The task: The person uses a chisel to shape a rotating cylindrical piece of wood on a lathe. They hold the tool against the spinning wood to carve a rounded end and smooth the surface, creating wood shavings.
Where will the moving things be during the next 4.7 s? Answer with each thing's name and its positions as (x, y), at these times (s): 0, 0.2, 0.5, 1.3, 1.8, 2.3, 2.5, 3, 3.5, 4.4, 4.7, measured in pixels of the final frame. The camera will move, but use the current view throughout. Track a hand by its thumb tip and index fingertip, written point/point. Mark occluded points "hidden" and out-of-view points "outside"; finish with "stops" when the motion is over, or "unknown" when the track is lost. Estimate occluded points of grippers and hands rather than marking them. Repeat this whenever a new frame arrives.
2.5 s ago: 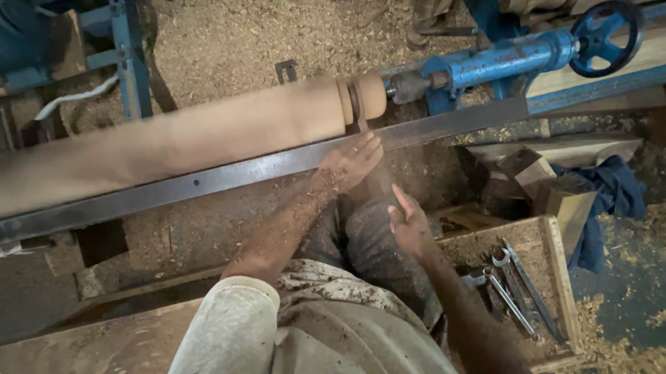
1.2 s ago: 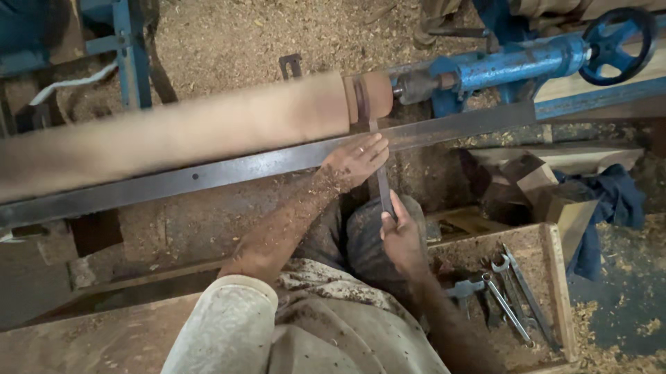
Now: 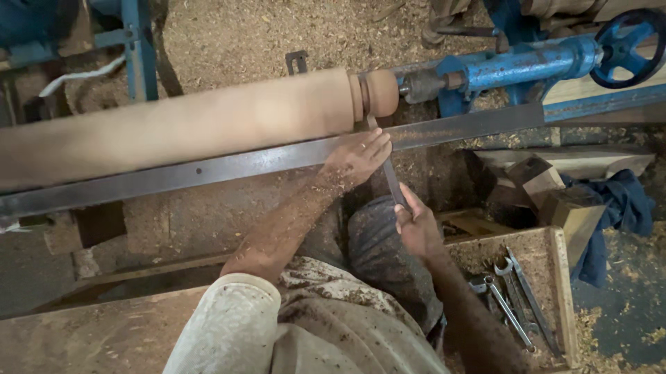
right hand: (395, 208)/(396, 184) (394, 208)/(396, 183) (393, 209)/(395, 185) (387, 214)/(393, 190) (400, 211)/(403, 185) (402, 208)/(403, 182) (392, 215)/(395, 192) (388, 217)/(393, 193) (405, 211)/(404, 187) (399, 218)/(402, 197) (397, 216)/(400, 195)

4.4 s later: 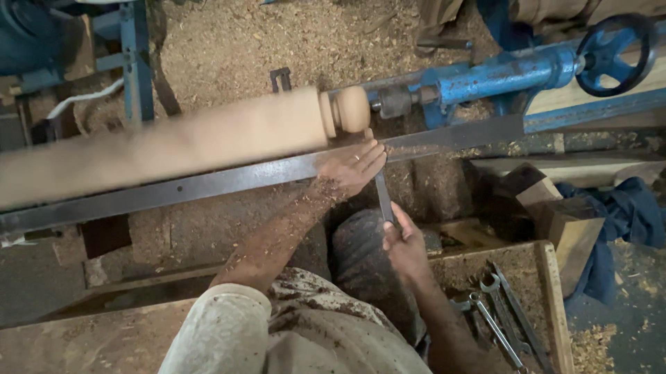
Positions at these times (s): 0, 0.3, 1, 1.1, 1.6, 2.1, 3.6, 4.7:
dark round-nosed chisel: (382, 193) (381, 191) (381, 186) (380, 185) (381, 183) (379, 180) (386, 175) (395, 183)
left hand: (370, 169)/(382, 153) (372, 167)/(383, 155) (371, 165)/(385, 147) (370, 165)/(385, 146) (365, 162)/(385, 143) (369, 161)/(384, 139) (374, 162)/(386, 135) (376, 176)/(385, 152)
right hand: (385, 225)/(389, 203) (381, 223)/(386, 201) (379, 216)/(383, 195) (379, 214)/(384, 194) (380, 211)/(385, 191) (376, 209)/(383, 188) (387, 205)/(389, 182) (409, 211)/(407, 193)

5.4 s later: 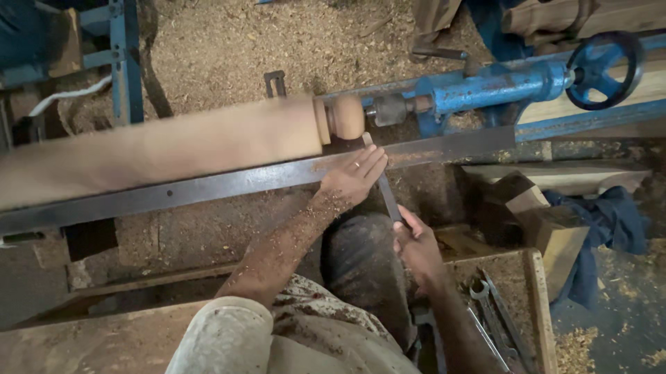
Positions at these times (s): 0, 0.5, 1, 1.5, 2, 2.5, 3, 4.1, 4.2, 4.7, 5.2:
dark round-nosed chisel: (387, 193) (384, 198) (394, 198) (392, 201) (382, 207) (376, 212) (372, 218) (351, 223) (349, 224) (337, 234) (351, 228)
left hand: (369, 176)/(384, 155) (370, 175)/(383, 155) (369, 175)/(384, 156) (369, 175)/(384, 152) (368, 171)/(383, 146) (370, 163)/(385, 143) (367, 165)/(377, 151) (344, 177)/(355, 161) stops
right hand: (395, 226)/(391, 208) (386, 222)/(387, 204) (404, 221)/(400, 204) (394, 219)/(393, 202) (390, 214)/(393, 197) (389, 212)/(391, 194) (394, 218)/(393, 199) (378, 224)/(380, 202) (375, 221)/(377, 201) (354, 228)/(358, 210) (375, 223)/(378, 203)

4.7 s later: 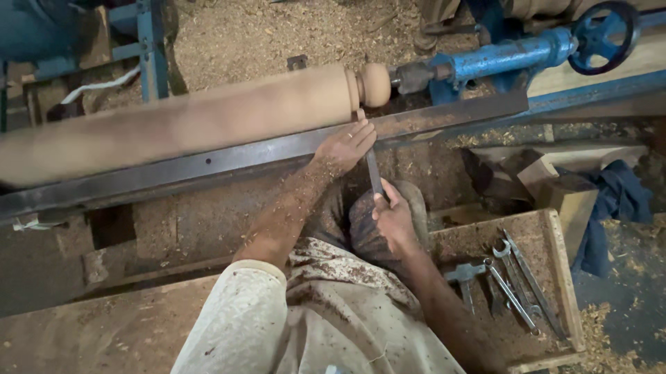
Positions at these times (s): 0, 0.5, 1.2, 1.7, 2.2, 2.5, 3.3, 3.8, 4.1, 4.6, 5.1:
dark round-nosed chisel: (374, 172) (385, 170) (436, 178) (459, 219) (517, 259) stops
shiny flat skew chisel: hidden hidden hidden hidden (441, 285) (441, 285) (441, 285) (438, 292) (450, 295) (427, 182) (403, 162)
left hand: (362, 150)/(372, 132) (364, 150)/(372, 132) (405, 194)/(419, 171) (415, 193)/(418, 178) (420, 202)/(424, 187) (417, 208)/(421, 194) (432, 212)/(437, 197) (428, 214)/(433, 201) (427, 210)/(433, 196) (392, 184)/(411, 165) (374, 158)/(388, 143)
right hand: (375, 196)/(377, 180) (394, 193)/(395, 176) (435, 212)/(443, 194) (440, 262)/(457, 252) (439, 302)/(440, 302) (420, 306)/(436, 305) (445, 323)/(453, 306) (430, 334)/(439, 319) (446, 325)/(442, 324) (427, 213)/(424, 210) (409, 190)/(405, 170)

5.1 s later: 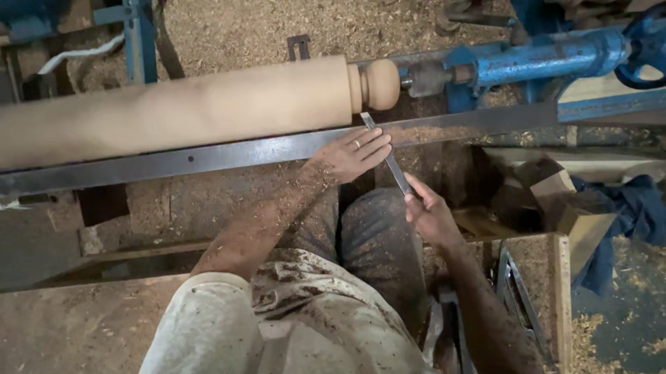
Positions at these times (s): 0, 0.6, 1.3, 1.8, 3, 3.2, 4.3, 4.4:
shiny flat skew chisel: (399, 177) (396, 177) (392, 177) (388, 181) (393, 176) (392, 176) (363, 186) (360, 184)
left hand: (370, 161)/(386, 146) (370, 158)/(385, 142) (370, 159)/(382, 142) (368, 160)/(378, 145) (370, 158)/(381, 140) (370, 157)/(382, 139) (358, 163)/(372, 146) (359, 163)/(371, 146)
right hand: (405, 198)/(403, 174) (403, 196)/(402, 173) (398, 197)/(399, 172) (391, 203)/(393, 178) (397, 197)/(398, 172) (400, 197)/(400, 173) (359, 203)/(365, 180) (356, 201)/(365, 179)

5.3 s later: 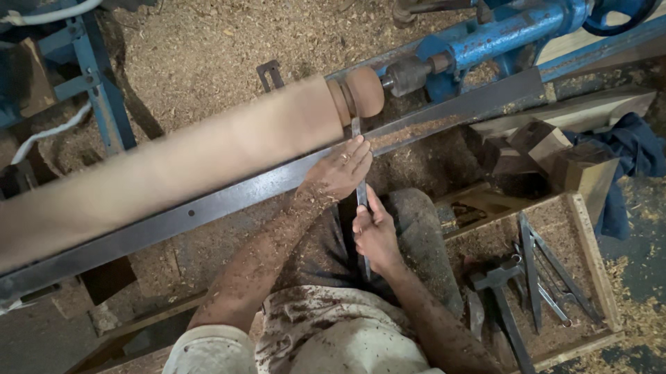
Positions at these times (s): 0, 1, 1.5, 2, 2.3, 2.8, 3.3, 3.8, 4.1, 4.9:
shiny flat skew chisel: (362, 194) (356, 199) (355, 196) (354, 196) (354, 195) (361, 193) (374, 191) (387, 189) (393, 183) (404, 178)
left hand: (361, 173)/(368, 153) (362, 173)/(372, 157) (362, 172)/(373, 153) (362, 173)/(372, 152) (362, 173)/(373, 152) (365, 170)/(374, 151) (369, 169)/(379, 149) (373, 169)/(387, 148) (374, 168)/(390, 146) (379, 166)/(396, 145)
right hand: (360, 209)/(364, 184) (353, 206)/(362, 185) (349, 201)/(361, 180) (346, 204)/(361, 182) (349, 201)/(360, 182) (357, 201)/(363, 180) (371, 203)/(373, 181) (386, 204)/(386, 178) (394, 200)/(392, 176) (408, 195)/(402, 171)

